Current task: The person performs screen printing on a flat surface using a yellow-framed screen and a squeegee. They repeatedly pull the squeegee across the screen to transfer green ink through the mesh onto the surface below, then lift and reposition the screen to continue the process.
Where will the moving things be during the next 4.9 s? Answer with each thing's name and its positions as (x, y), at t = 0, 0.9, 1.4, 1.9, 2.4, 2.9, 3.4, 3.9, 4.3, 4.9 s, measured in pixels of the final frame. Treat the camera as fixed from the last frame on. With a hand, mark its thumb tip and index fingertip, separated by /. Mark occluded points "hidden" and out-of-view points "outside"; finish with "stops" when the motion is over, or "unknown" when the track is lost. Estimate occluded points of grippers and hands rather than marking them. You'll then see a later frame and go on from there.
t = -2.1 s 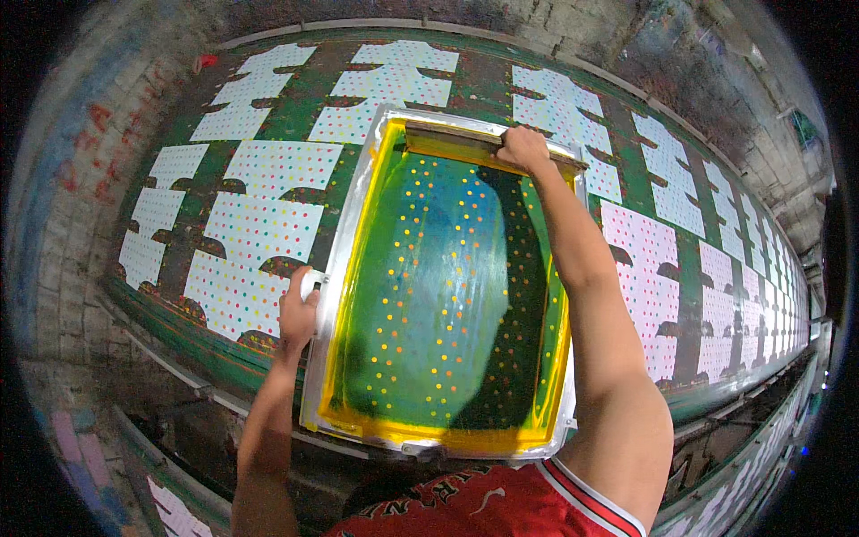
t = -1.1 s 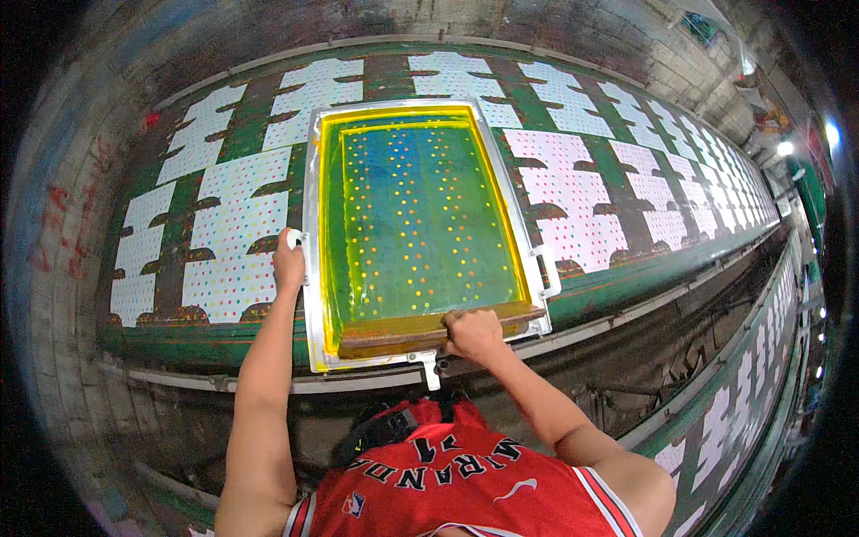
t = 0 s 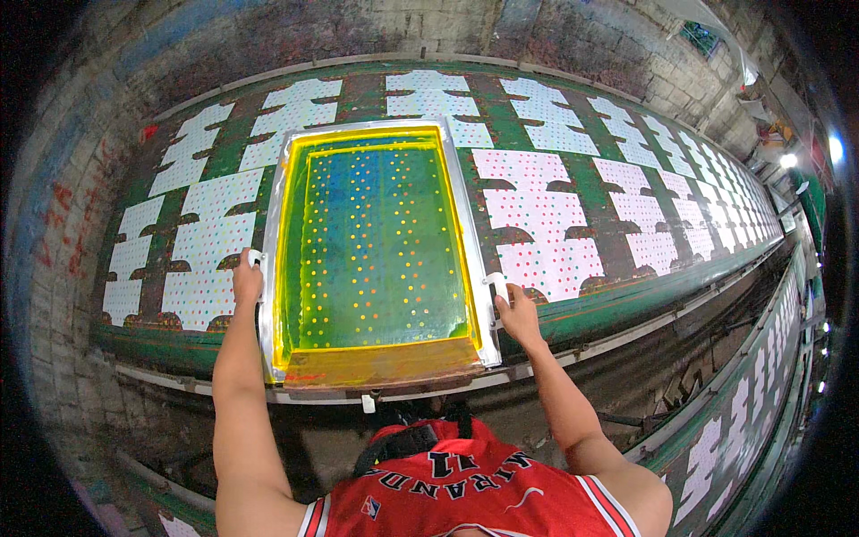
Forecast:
yellow-edged printing screen: (376, 242) (392, 222) (516, 219) (536, 225) (546, 228) (549, 231) (534, 229) (541, 230) (541, 232) (533, 229)
wooden squeegee: (383, 364) (400, 356) (538, 335) (559, 332) (568, 329) (568, 330) (567, 323) (571, 314) (575, 329) (551, 226)
left hand: (256, 267)/(246, 247) (254, 245)/(248, 225) (394, 246)/(382, 227) (425, 252)/(409, 233) (438, 252)/(425, 231) (435, 254)/(422, 233) (437, 251)/(425, 233) (443, 249)/(434, 232) (444, 251)/(433, 233) (442, 256)/(430, 243)
right hand: (499, 298)/(507, 287) (521, 280)/(526, 279) (615, 263)/(612, 267) (627, 266)/(623, 274) (632, 267)/(627, 273) (628, 272)/(632, 262) (597, 338)/(587, 322) (586, 318)/(585, 311) (586, 336)/(587, 326) (562, 230)/(561, 223)

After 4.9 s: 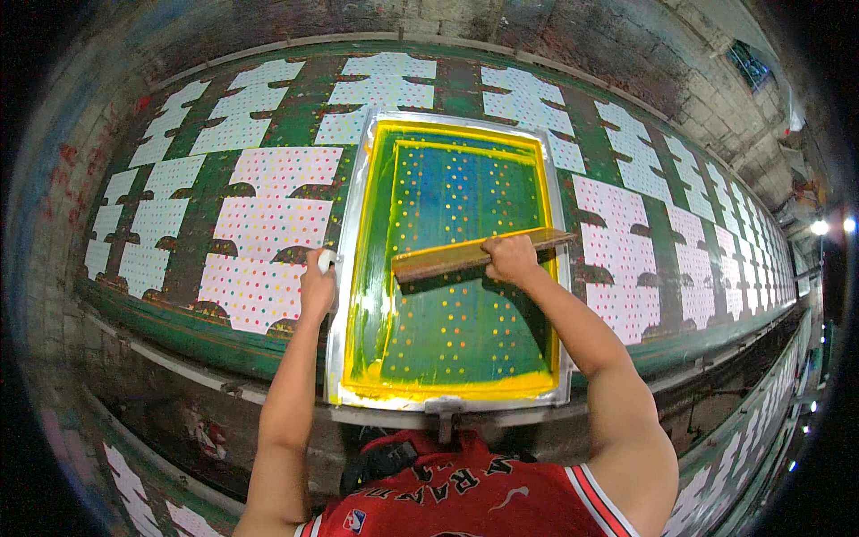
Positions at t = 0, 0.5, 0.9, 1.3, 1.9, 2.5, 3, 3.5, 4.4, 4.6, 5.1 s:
wooden squeegee: (483, 254) (474, 151) (474, 135) (463, 160) (470, 342) (457, 383) (456, 392) stops
right hand: (490, 264)/(493, 254) (470, 159)/(482, 152) (468, 146)/(482, 136) (457, 169)/(470, 159) (472, 363)/(479, 354) (436, 423)/(464, 388) (529, 346)/(536, 334) (450, 344)/(455, 305) (451, 336)/(458, 304) (447, 342)/(455, 312) (428, 330)/(432, 299)

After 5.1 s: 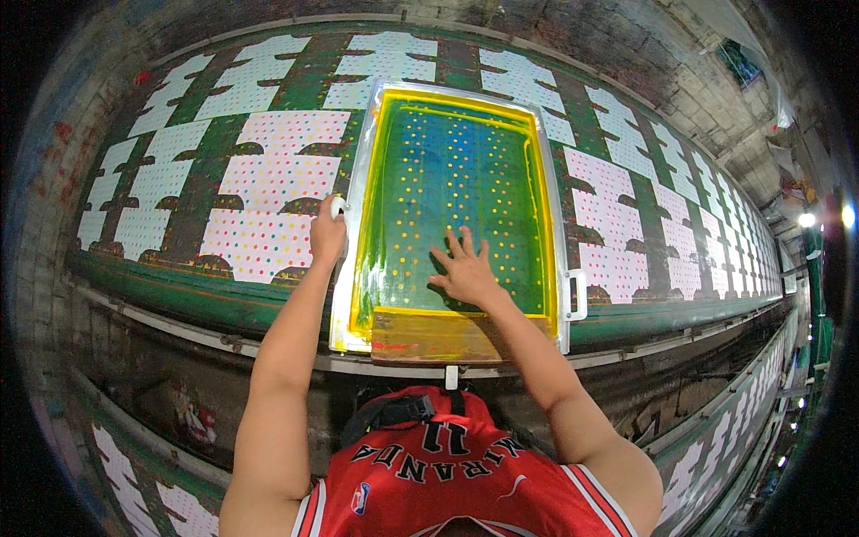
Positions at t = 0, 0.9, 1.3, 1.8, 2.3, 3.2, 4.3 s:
yellow-edged printing screen: (455, 212) (454, 212) (463, 216) (485, 205) (587, 221) (603, 231) (601, 235)
wooden squeegee: (459, 337) (459, 337) (459, 337) (483, 334) (597, 328) (613, 327) (617, 326)
left hand: (340, 216)/(332, 195) (340, 217)/(331, 196) (336, 218)/(327, 195) (338, 195)/(331, 174) (485, 219)/(475, 196) (520, 240)/(511, 218) (523, 237)/(522, 224)
right hand: (431, 279)/(435, 249) (503, 254)/(515, 254) (573, 279)/(583, 279) (588, 276)/(582, 282) (654, 281)/(650, 283) (663, 287)/(658, 288) (633, 343)/(635, 325)

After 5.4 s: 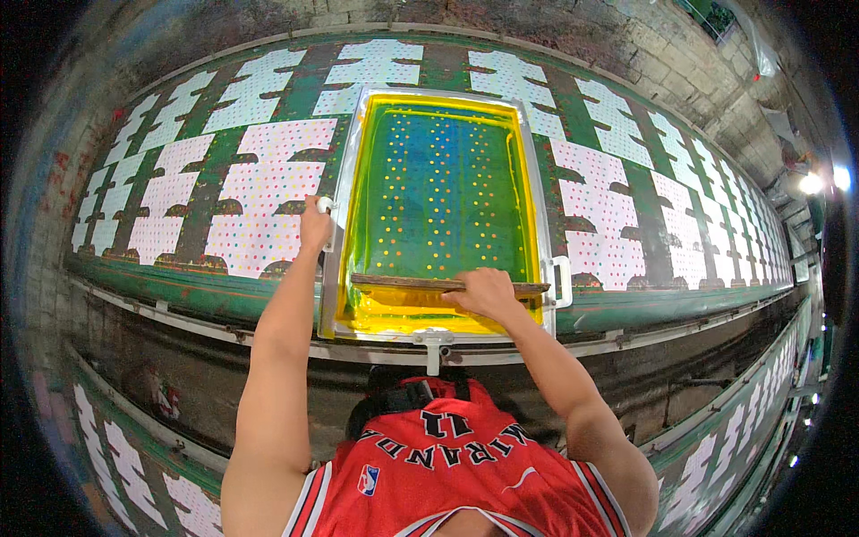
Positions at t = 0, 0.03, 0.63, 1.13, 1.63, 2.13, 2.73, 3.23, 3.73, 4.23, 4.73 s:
wooden squeegee: (450, 287) (450, 287) (454, 300) (453, 312) (452, 222) (451, 132) (451, 105) (453, 152) (451, 291) (443, 323) (439, 323)
right hand: (449, 300)/(464, 287) (449, 299)/(464, 286) (454, 314)/(474, 303) (464, 325)/(467, 311) (461, 229)/(466, 218) (459, 133)/(464, 129) (448, 109)/(465, 102) (451, 156)/(469, 148) (463, 303)/(470, 294) (439, 351)/(456, 317) (559, 271)/(570, 263)

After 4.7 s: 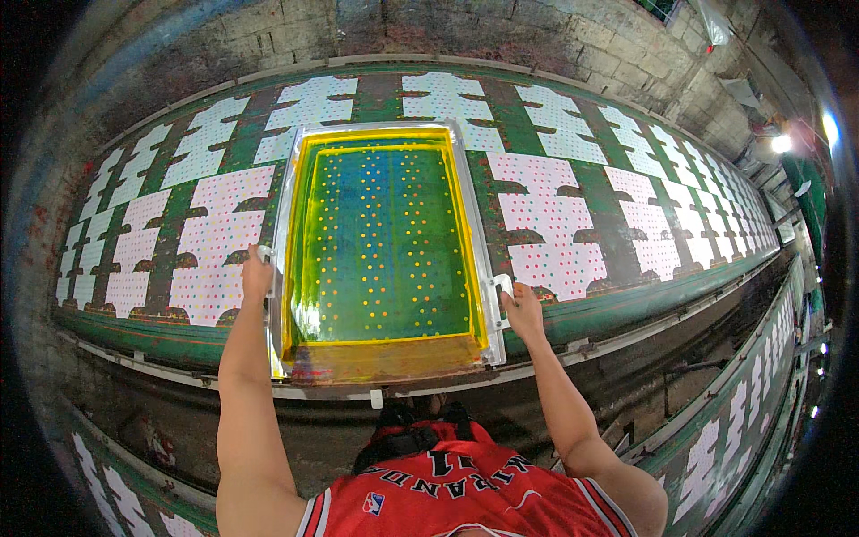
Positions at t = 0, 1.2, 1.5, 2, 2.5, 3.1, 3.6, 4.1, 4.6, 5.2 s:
yellow-edged printing screen: (383, 242) (508, 211) (540, 227) (554, 226) (553, 235) (540, 235) (544, 237) (544, 234) (540, 227) (534, 230)
wooden squeegee: (387, 360) (521, 334) (554, 337) (569, 332) (565, 333) (569, 326) (570, 324) (548, 266) (529, 172) (525, 141)
left hand: (263, 263)/(254, 245) (370, 235)/(359, 218) (421, 251)/(410, 233) (445, 251)/(435, 233) (443, 255)/(431, 236) (452, 250)/(442, 230) (452, 246)/(446, 227) (461, 243)/(447, 233) (464, 250)/(446, 240) (464, 254)/(448, 241)
right hand: (504, 294)/(517, 284) (605, 258)/(605, 258) (626, 266)/(622, 270) (631, 266)/(628, 273) (627, 274)/(635, 266) (593, 334)/(584, 317) (589, 329)/(585, 321) (555, 275)/(557, 266) (534, 177)/(535, 172) (527, 148)/(533, 141)

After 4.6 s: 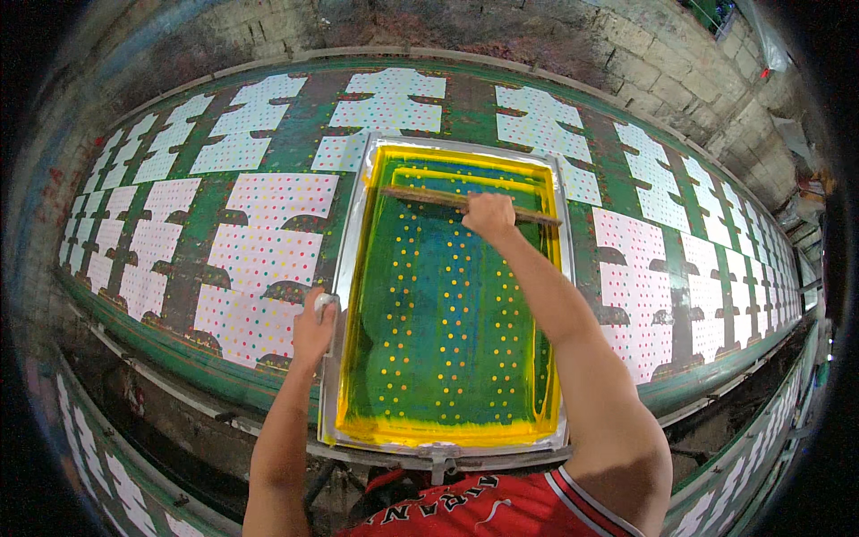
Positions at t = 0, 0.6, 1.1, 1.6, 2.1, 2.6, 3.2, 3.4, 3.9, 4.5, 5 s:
yellow-edged printing screen: (454, 289) (446, 290) (455, 293) (460, 296) (462, 295) (469, 309) (464, 299) (469, 299) (585, 292) (636, 305) (639, 307)
wooden squeegee: (471, 207) (477, 162) (476, 223) (468, 381) (455, 433) (453, 432) (446, 429) (446, 429) (567, 421) (625, 411) (630, 408)
left hand: (332, 306)/(319, 289) (332, 310)/(318, 292) (330, 306)/(318, 287) (330, 296)/(320, 274) (328, 292)/(319, 269) (319, 294)/(313, 273) (319, 298)/(312, 275) (308, 293)/(303, 266) (426, 291)/(421, 261) (528, 321)/(522, 299) (539, 320)/(536, 295)
right hand: (469, 216)/(475, 208) (472, 173)/(486, 164) (478, 234)/(486, 222) (472, 399)/(478, 386) (443, 460)/(464, 435) (565, 392)/(573, 387) (575, 366)/(577, 367) (575, 364)/(576, 374) (661, 347)/(657, 360) (692, 346)/(688, 362) (691, 347)/(688, 358)

